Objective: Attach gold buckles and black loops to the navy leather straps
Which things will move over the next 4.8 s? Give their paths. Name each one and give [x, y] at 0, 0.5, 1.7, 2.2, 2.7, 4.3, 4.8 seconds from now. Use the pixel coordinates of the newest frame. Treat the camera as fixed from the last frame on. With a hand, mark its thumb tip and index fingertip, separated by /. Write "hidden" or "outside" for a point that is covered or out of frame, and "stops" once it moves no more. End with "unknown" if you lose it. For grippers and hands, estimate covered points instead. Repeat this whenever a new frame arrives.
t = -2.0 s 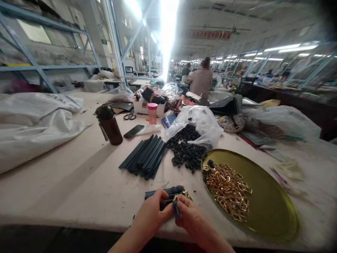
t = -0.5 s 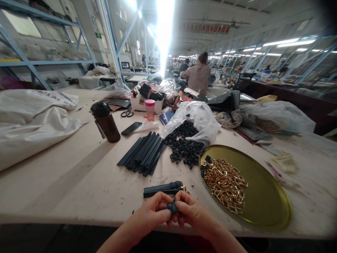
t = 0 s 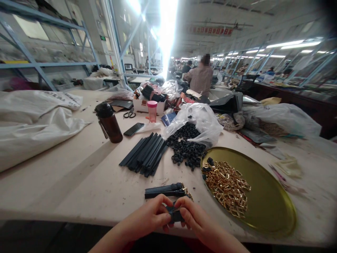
bundle of navy leather straps: [145, 154] [145, 154] [142, 155] [139, 156] [137, 162] [133, 159] [139, 157]
navy leather strap with gold buckle: [174, 214] [163, 209] [163, 203] stops
left hand: [172, 218]/[174, 211] [167, 202]/[171, 190] [142, 151]/[135, 146] [142, 148]/[138, 154] [144, 154]/[146, 155] [142, 175]/[140, 156] [139, 170]/[132, 149]
right hand: [179, 210]/[174, 212] [171, 196]/[167, 195] [148, 161]/[151, 155] [148, 150]/[149, 154] [144, 150]/[141, 156] [126, 174]/[129, 159] [131, 164]/[137, 154]

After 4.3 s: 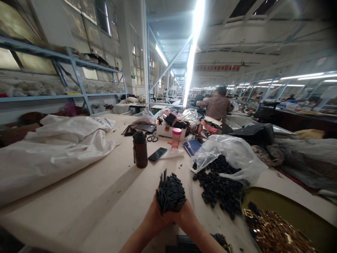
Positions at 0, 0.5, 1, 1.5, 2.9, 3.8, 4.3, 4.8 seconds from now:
bundle of navy leather straps: [171, 195] [174, 191] [161, 199] [158, 195] stops
navy leather strap: hidden hidden hidden hidden [208, 250] outside outside [226, 251]
small black loop: hidden hidden hidden hidden hidden [238, 238] [231, 249] hidden
left hand: [180, 218]/[174, 190] [175, 209]/[165, 180] [168, 188]/[165, 180] [147, 181]/[147, 186] [221, 249]/[217, 245] outside outside outside/[224, 249]
right hand: [165, 213]/[166, 193] [166, 200]/[170, 187] [168, 196]/[165, 204] [165, 208]/[165, 207] [240, 219]/[240, 222] [240, 233]/[238, 235] outside/[227, 241] outside/[228, 242]

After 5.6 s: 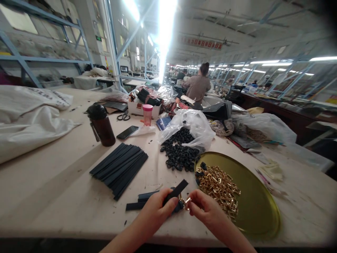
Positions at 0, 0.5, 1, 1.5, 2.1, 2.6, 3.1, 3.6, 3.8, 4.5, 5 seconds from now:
navy leather strap: [174, 194] [166, 197] [166, 202] [170, 205] [170, 205] [170, 209] [169, 196] [163, 198] [160, 189] [161, 196] [165, 202]
gold buckle: [186, 204] [174, 204] [176, 194] [166, 208] [166, 208] [166, 208] [165, 200] [168, 204] stops
small black loop: hidden hidden hidden hidden hidden hidden hidden [182, 170] [174, 182] [165, 190] [165, 192]
left hand: [176, 201]/[176, 205] [170, 205]/[169, 208] [164, 205]/[164, 215] [168, 210]/[165, 221] [167, 210]/[167, 217] [167, 210]/[166, 219] [169, 204]/[168, 198] [163, 197]/[163, 200] [161, 190]/[160, 195] [160, 196]/[158, 203] [162, 204]/[162, 210]
right hand: [188, 202]/[188, 206] [171, 215]/[168, 195] [178, 197]/[177, 192] [170, 208]/[168, 212] [171, 204]/[169, 210] [172, 209]/[171, 209] [175, 187]/[172, 195] [182, 172]/[179, 170] [175, 180]/[173, 178] [167, 192]/[165, 184] [170, 201]/[165, 191]

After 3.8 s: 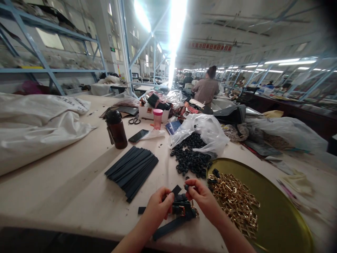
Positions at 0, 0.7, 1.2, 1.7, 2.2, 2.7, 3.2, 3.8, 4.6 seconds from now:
navy leather strap: [173, 194] [175, 201] [178, 207] [175, 205] [179, 207] [177, 218] [179, 219] [183, 223] [185, 222]
gold buckle: [181, 210] [179, 211] [180, 211] [181, 211] [175, 208] [178, 213] [188, 211] [195, 222] hidden
small black loop: [186, 187] [179, 195] [179, 197] [179, 199] hidden hidden hidden hidden hidden
left hand: [174, 194]/[173, 200] [173, 201]/[172, 208] [175, 209]/[175, 216] [175, 208]/[177, 214] [175, 212]/[178, 205] [176, 218]/[172, 213] [180, 222]/[178, 222] [186, 229]/[186, 225] [185, 226]/[184, 235]
right hand: [188, 185]/[185, 183] [181, 197]/[177, 189] [183, 207]/[178, 196] [183, 199]/[179, 197] [182, 205]/[178, 204] [182, 214]/[176, 217] [186, 213]/[184, 221] [188, 219]/[186, 222] [193, 218]/[185, 209]

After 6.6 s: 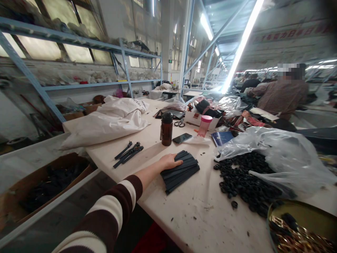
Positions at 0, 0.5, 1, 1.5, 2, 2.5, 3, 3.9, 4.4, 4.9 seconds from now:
navy leather strap: hidden hidden [201, 185] [204, 228] [204, 226] [213, 215] [222, 234] [228, 233] [229, 226] [222, 221]
gold buckle: hidden hidden hidden hidden hidden hidden hidden hidden [236, 241] [228, 231]
small black loop: [234, 204] [234, 204] [234, 204] [234, 204] [231, 203] [230, 216] [232, 235] hidden hidden hidden
left hand: [182, 162]/[178, 156] [192, 181]/[188, 174] [195, 187]/[194, 187] [214, 226]/[216, 226] [211, 227]/[216, 224] [214, 218]/[211, 229] [223, 236]/[216, 246] [224, 234]/[222, 242] [231, 237]/[231, 242] [227, 229]/[226, 236]

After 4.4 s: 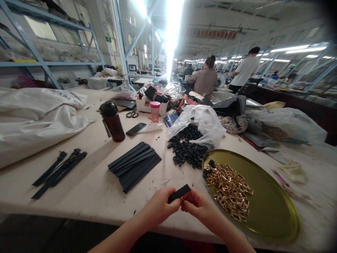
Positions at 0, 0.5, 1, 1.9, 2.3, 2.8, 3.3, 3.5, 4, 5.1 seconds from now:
navy leather strap: [177, 194] [173, 192] [177, 200] [181, 206] [174, 192] [172, 187] [169, 196] [168, 195] [171, 198] [169, 189]
gold buckle: [182, 202] [177, 198] [175, 200] [175, 205] [166, 194] [167, 192] [164, 200] [163, 199] [167, 202] hidden
small black loop: hidden hidden hidden hidden hidden hidden [180, 188] [179, 189] [176, 193] hidden
left hand: [179, 201]/[180, 205] [176, 197]/[177, 202] [176, 204]/[176, 216] [177, 208]/[173, 214] [175, 198]/[173, 188] [171, 195]/[175, 192] [167, 203]/[175, 194] [166, 203]/[174, 192] [168, 205]/[177, 195] [168, 190]/[169, 196]
right hand: [180, 202]/[180, 201] [178, 198]/[176, 195] [177, 200]/[177, 198] [178, 206]/[179, 210] [177, 187]/[175, 199] [193, 165]/[194, 166] [179, 189]/[181, 193] [179, 191]/[178, 196] [175, 196]/[177, 201] [181, 190]/[182, 184]

